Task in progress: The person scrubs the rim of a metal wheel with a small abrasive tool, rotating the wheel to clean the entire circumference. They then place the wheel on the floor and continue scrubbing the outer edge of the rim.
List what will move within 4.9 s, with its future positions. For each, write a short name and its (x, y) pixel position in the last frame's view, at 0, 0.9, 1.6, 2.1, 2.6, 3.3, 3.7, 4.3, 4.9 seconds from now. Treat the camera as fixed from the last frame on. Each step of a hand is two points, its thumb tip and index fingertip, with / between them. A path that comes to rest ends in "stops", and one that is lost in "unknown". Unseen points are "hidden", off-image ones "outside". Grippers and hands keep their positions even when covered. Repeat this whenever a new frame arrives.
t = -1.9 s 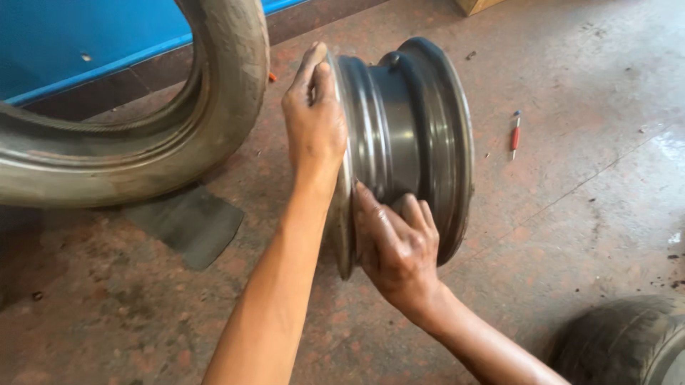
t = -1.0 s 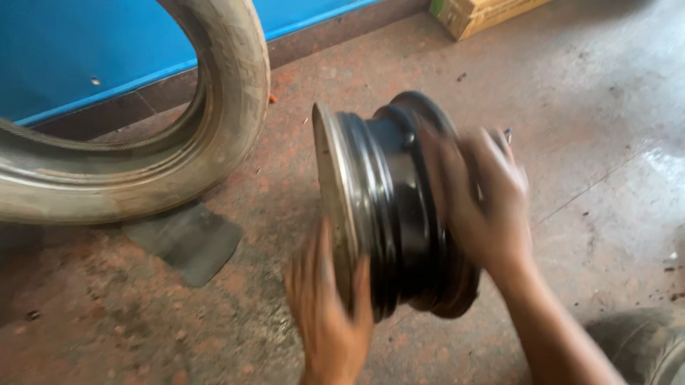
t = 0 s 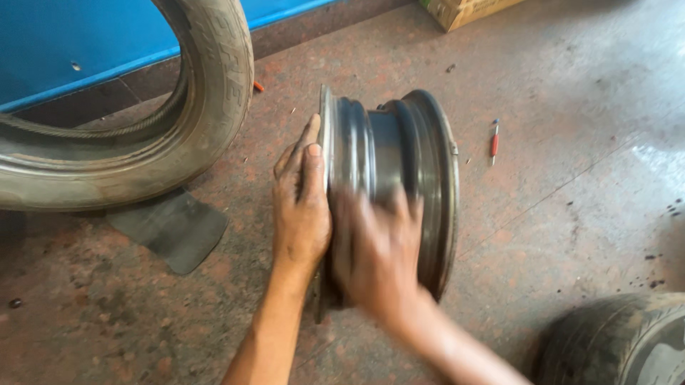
black metal wheel rim: (385, 192) (380, 206) (381, 208) (388, 191) (383, 192) (385, 192) (383, 208) (385, 178) (391, 196)
small brown sandpaper piece: (340, 230) (334, 138) (334, 130) (350, 212) (333, 117) (336, 125) (337, 135) (356, 236) (343, 138)
left hand: (309, 149)/(314, 123) (314, 136)/(312, 114) (318, 133)/(314, 111) (318, 121)/(315, 99) (319, 125)/(318, 105) (316, 122)/(314, 101) (326, 164)/(320, 136) (311, 113)/(307, 91) (322, 122)/(323, 102)
right hand: (337, 202)/(339, 171) (341, 145)/(341, 137) (331, 117)/(338, 120) (349, 173)/(347, 157) (339, 112)/(342, 117) (338, 123)/(343, 121) (334, 119)/(340, 129) (355, 207)/(349, 179) (348, 140)/(348, 130)

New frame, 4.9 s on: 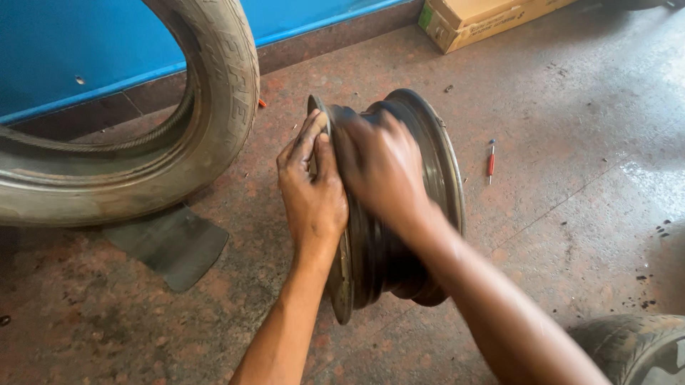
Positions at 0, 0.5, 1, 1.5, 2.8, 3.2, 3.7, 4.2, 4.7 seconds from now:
black metal wheel rim: (387, 205) (375, 184) (370, 178) (375, 193) (377, 188) (377, 190) (377, 188) (388, 197) (385, 193)
small brown sandpaper piece: (341, 148) (415, 205) (395, 186) (354, 203) (341, 185) (337, 177) (380, 243) (411, 176) (398, 154)
left hand: (322, 132)/(322, 113) (374, 204)/(333, 159) (353, 253)/(335, 206) (315, 139)/(305, 119) (321, 165)/(310, 134) (323, 171)/(312, 138) (342, 178)/(326, 145) (374, 181)/(331, 146) (354, 166)/(337, 141)
right hand: (346, 149)/(347, 140) (422, 199)/(433, 162) (403, 177)/(409, 145) (360, 183)/(357, 163) (346, 162)/(337, 157) (343, 158)/(337, 149) (389, 230)/(373, 212) (414, 161)/(413, 134) (403, 150)/(403, 137)

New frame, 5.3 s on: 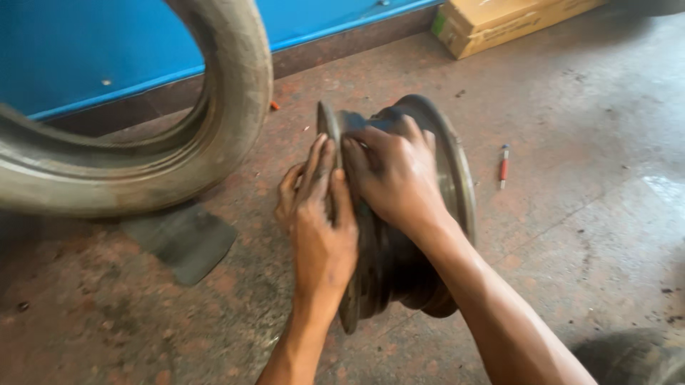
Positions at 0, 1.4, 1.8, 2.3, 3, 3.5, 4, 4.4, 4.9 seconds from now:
black metal wheel rim: (396, 212) (389, 195) (379, 185) (377, 168) (394, 216) (391, 209) (392, 205) (390, 207) (396, 209)
small brown sandpaper piece: (351, 158) (355, 221) (347, 213) (405, 151) (372, 226) (355, 236) (354, 220) (349, 205) (349, 134)
left hand: (342, 174)/(328, 143) (331, 137)/(323, 118) (321, 113)/(314, 102) (348, 264)/(350, 268) (330, 170)/(317, 134) (326, 158)/(313, 127) (330, 157)/(318, 125) (330, 166)/(319, 134) (342, 160)/(329, 129)
right hand: (351, 153)/(352, 144) (356, 193)/(349, 180) (353, 191)/(347, 174) (404, 130)/(401, 117) (382, 196)/(374, 175) (355, 213)/(345, 184) (356, 187)/(348, 171) (352, 179)/(348, 164) (348, 126)/(359, 135)

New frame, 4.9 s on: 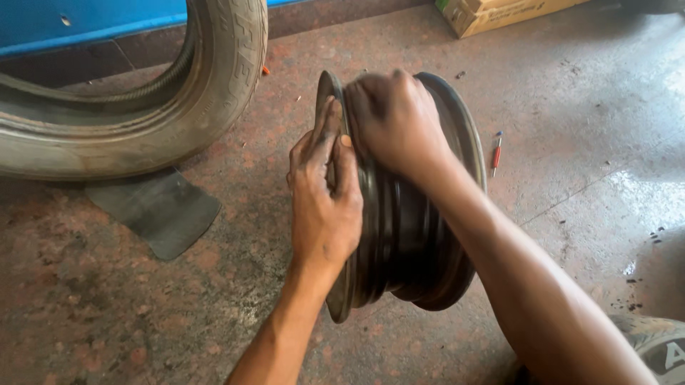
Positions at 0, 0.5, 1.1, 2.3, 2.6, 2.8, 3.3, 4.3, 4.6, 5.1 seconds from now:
black metal wheel rim: (400, 198) (401, 187) (400, 172) (398, 201) (396, 201) (402, 191) (397, 187) (392, 176) (399, 185) (405, 199)
small brown sandpaper piece: (354, 112) (355, 110) (360, 167) (336, 105) (347, 122) (361, 171) (352, 148) (359, 166) (349, 110) (354, 136)
left hand: (347, 141)/(333, 104) (343, 105)/(333, 77) (335, 78)/(330, 55) (341, 165)/(335, 127) (339, 171)/(325, 125) (334, 140)/(320, 99) (337, 136)/(319, 95) (327, 84)/(313, 54) (336, 114)/(322, 81) (346, 165)/(326, 117)
right hand: (354, 103)/(364, 114) (359, 105)/(362, 110) (363, 149)/(358, 133) (340, 95)/(343, 100) (345, 116)/(348, 114) (352, 147)/(352, 140) (348, 129)/(350, 129) (362, 145)/(355, 134) (354, 122)/(356, 120) (355, 135)/(351, 123)

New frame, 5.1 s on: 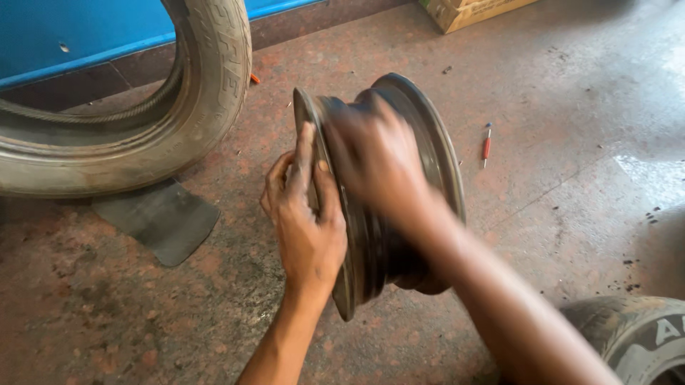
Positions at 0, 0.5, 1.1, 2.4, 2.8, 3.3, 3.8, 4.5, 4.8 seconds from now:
black metal wheel rim: (383, 195) (384, 203) (387, 192) (383, 175) (380, 182) (382, 181) (381, 168) stops
small brown sandpaper piece: (336, 139) (453, 197) (345, 197) (346, 170) (342, 140) (335, 101) (345, 215) (345, 173) (346, 190)
left hand: (326, 166)/(305, 123) (357, 314)/(357, 302) (313, 162)/(304, 131) (327, 142)/(319, 113) (325, 137)/(318, 108) (322, 120)/(317, 98) (313, 88)/(312, 70) (321, 108)/(317, 85) (323, 125)/(317, 99)
right hand: (337, 138)/(332, 127) (458, 203)/(468, 159) (357, 191)/(353, 168) (348, 136)/(349, 134) (342, 133)/(342, 127) (342, 107)/(344, 107) (350, 174)/(343, 163) (344, 131)/(344, 135) (348, 151)/(345, 147)

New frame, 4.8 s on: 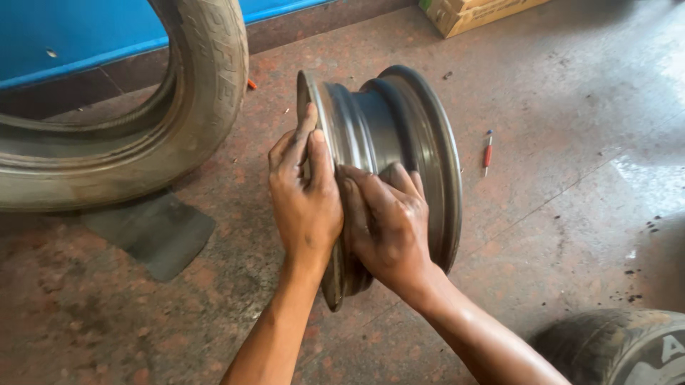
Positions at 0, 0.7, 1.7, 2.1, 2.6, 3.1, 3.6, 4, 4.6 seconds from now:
black metal wheel rim: (383, 182) (388, 187) (389, 180) (386, 168) (373, 183) (377, 201) (370, 199) (370, 177) (370, 169)
small brown sandpaper piece: (346, 201) (352, 149) (333, 100) (375, 253) (364, 212) (315, 94) (311, 95) (341, 156) (327, 139)
left hand: (322, 134)/(316, 105) (333, 162)/(323, 131) (320, 121)/(314, 95) (332, 168)/(313, 134) (337, 276)/(341, 283) (332, 182)/(307, 141) (322, 174)/(307, 136) (304, 109)/(291, 80) (295, 97)/(289, 74)
right hand: (349, 160)/(345, 156) (346, 132)/(341, 126) (337, 99)/(337, 97) (385, 255)/(382, 225) (377, 196)/(366, 162) (309, 90)/(319, 87) (313, 88)/(319, 84) (336, 148)/(336, 132) (335, 148)/(328, 128)

